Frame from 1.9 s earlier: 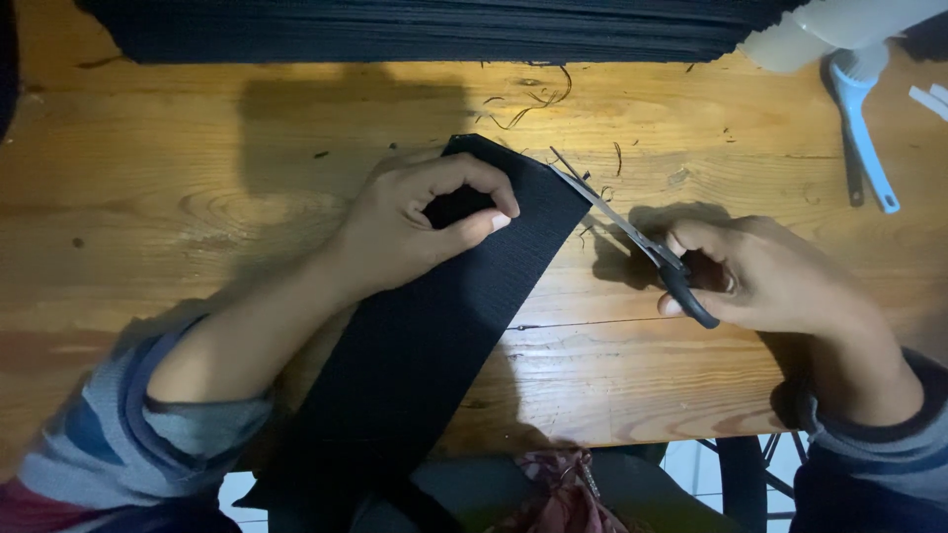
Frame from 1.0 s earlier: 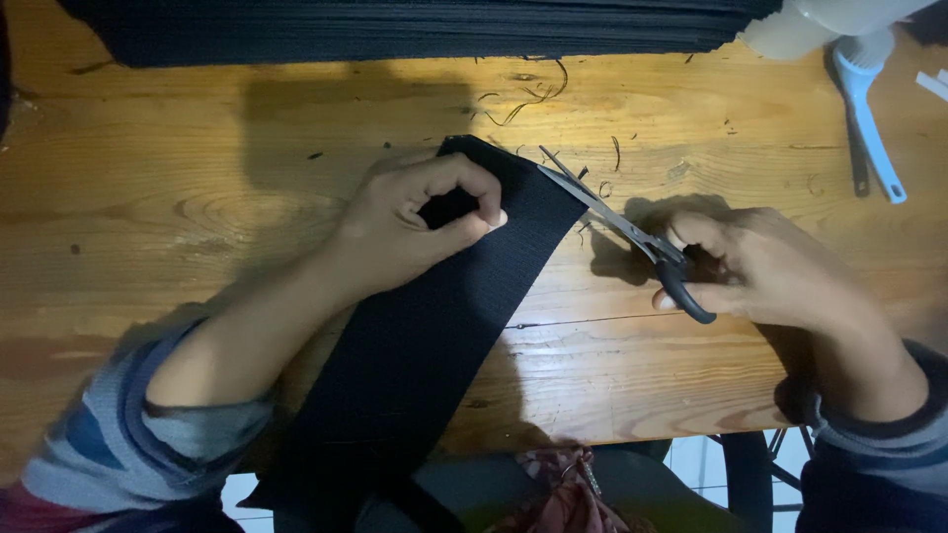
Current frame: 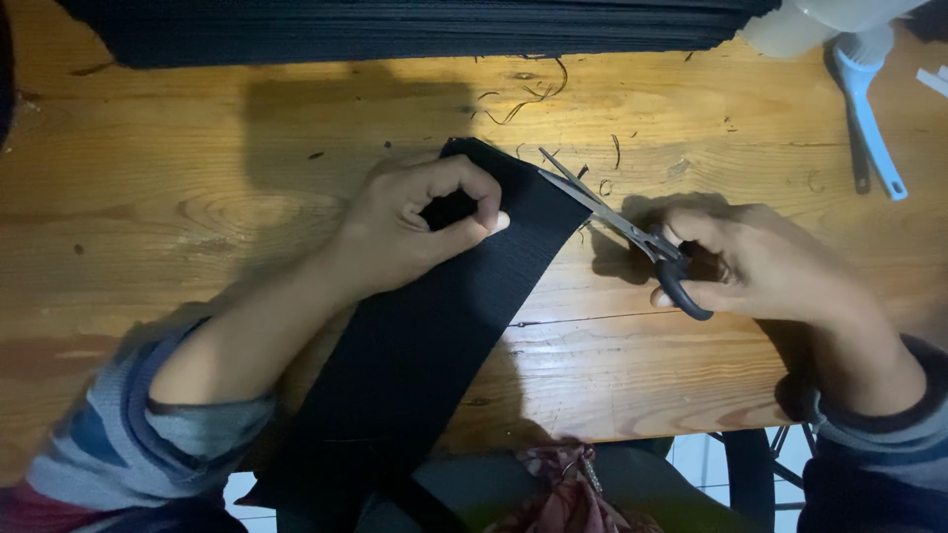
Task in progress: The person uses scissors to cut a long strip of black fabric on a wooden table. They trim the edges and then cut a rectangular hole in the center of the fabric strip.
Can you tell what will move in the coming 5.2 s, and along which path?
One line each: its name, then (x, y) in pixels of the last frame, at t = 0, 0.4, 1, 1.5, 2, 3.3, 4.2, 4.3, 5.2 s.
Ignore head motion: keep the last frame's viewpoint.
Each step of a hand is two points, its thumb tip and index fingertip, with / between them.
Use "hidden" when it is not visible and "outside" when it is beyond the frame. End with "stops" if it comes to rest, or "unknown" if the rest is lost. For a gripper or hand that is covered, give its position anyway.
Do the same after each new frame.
left hand: (489, 220)/(488, 222) (496, 220)/(489, 223) (486, 218)/(485, 221) (499, 222)/(492, 225) (499, 225)/(493, 228) (495, 229)/(497, 231) (499, 226)/(496, 229) (497, 229)/(496, 229) (504, 232)/(499, 233)

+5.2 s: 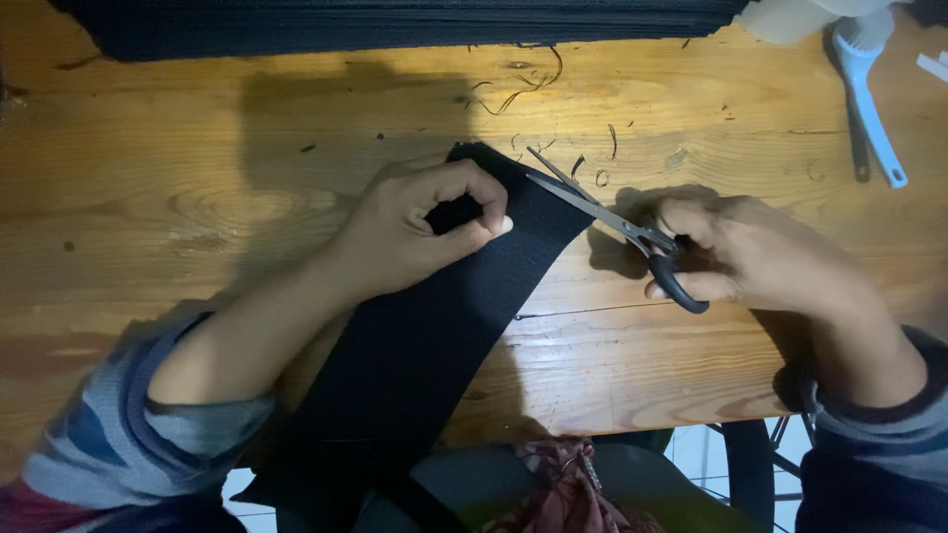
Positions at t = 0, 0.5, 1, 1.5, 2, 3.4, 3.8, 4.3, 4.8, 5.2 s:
right hand: (649, 305)/(679, 271) (647, 298)/(673, 263) (649, 305)/(670, 260) (643, 298)/(672, 262) (650, 294)/(646, 282) (643, 307)/(662, 272) stops

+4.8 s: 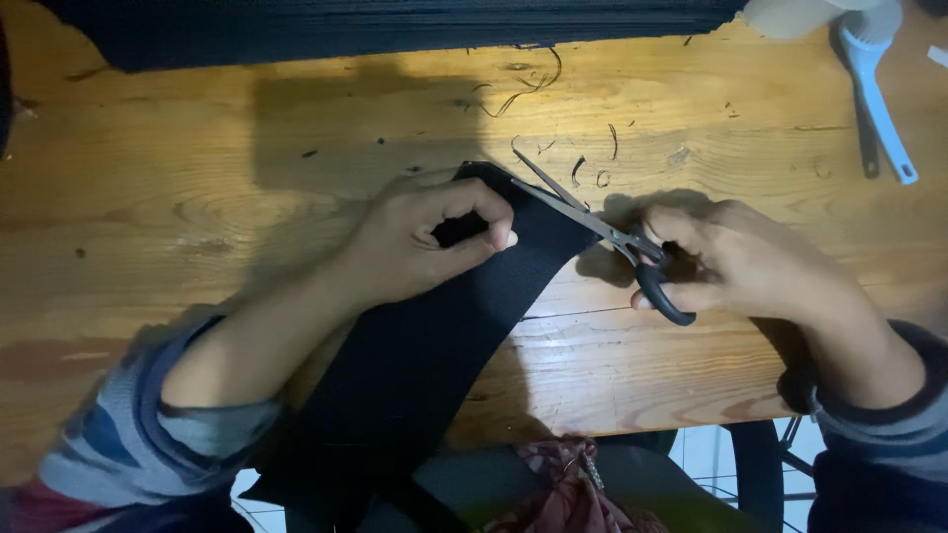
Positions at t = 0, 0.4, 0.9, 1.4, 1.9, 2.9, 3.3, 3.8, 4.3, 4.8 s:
black-handled scissors: (618, 240) (618, 238) (616, 242) (615, 241) (633, 197) (628, 220) (608, 225) (578, 214) stops
long black fabric strip: (432, 336) (429, 336) (432, 334) (432, 334) (432, 332) (422, 323) (401, 337) (382, 342) stops
left hand: (505, 237)/(500, 240) (507, 238)/(502, 245) (510, 239)/(506, 245) (511, 240)/(503, 244) (508, 236)/(500, 237) (489, 204)/(486, 195) (466, 197)/(463, 189) (441, 181)/(435, 161) (439, 182)/(443, 162) (441, 186)/(446, 168)
right hand: (640, 306)/(659, 272) (640, 303)/(661, 274) (633, 312)/(661, 273) (631, 312)/(662, 270) (642, 276)/(669, 244) (631, 286)/(651, 264) (616, 277)/(624, 283) (573, 282)/(588, 272) (571, 287)/(593, 275) (568, 281)/(575, 280)

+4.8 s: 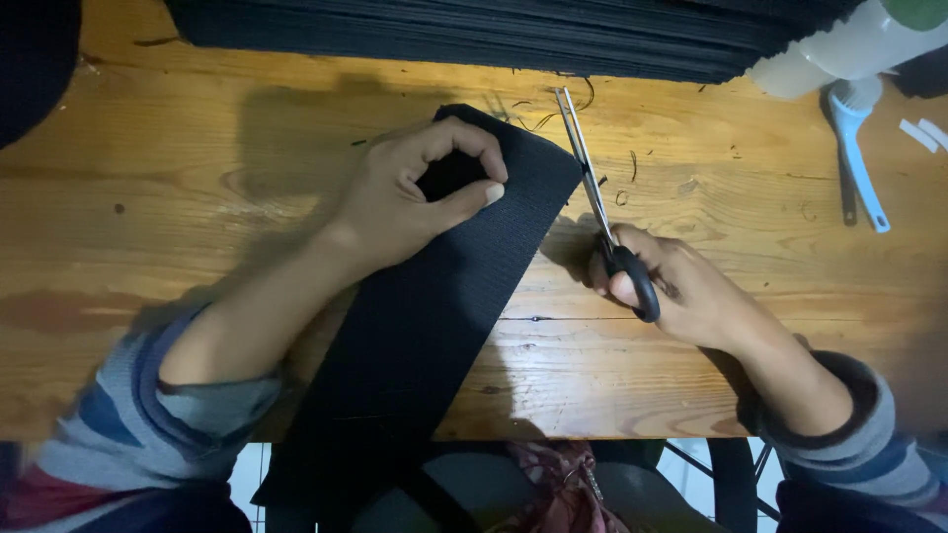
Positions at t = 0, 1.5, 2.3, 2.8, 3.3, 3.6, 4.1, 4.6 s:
right hand: (596, 278)/(596, 282) (604, 273)/(602, 284) (597, 285)/(613, 291) (597, 283)/(612, 290) (595, 283)/(610, 292) (597, 283)/(615, 289) stops

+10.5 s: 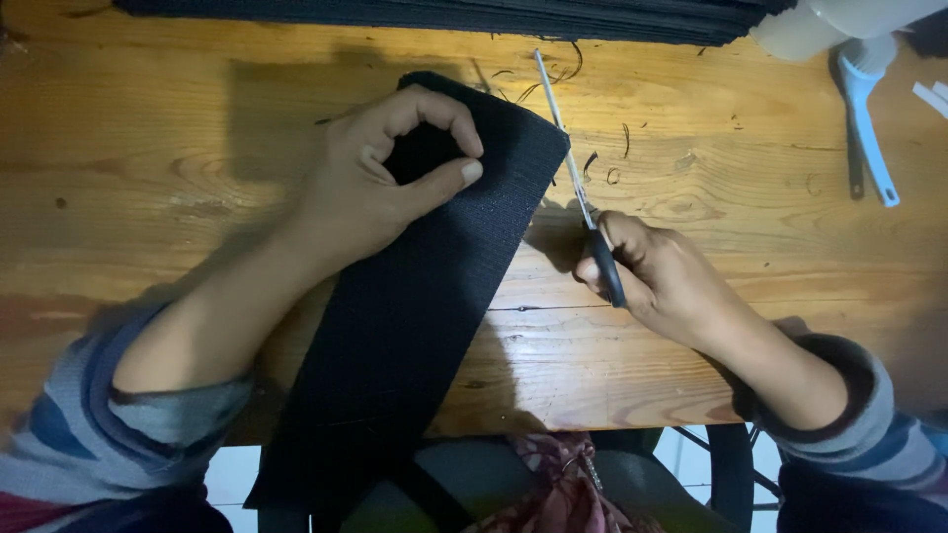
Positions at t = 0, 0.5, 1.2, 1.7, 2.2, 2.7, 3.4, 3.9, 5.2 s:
right hand: (580, 269)/(602, 274) (595, 279)/(602, 282) (586, 279)/(607, 278) (590, 272)/(603, 283) (597, 280)/(606, 281) (591, 281)/(604, 284) (584, 282)/(609, 281) (582, 280)/(605, 278) (582, 269)/(595, 286)

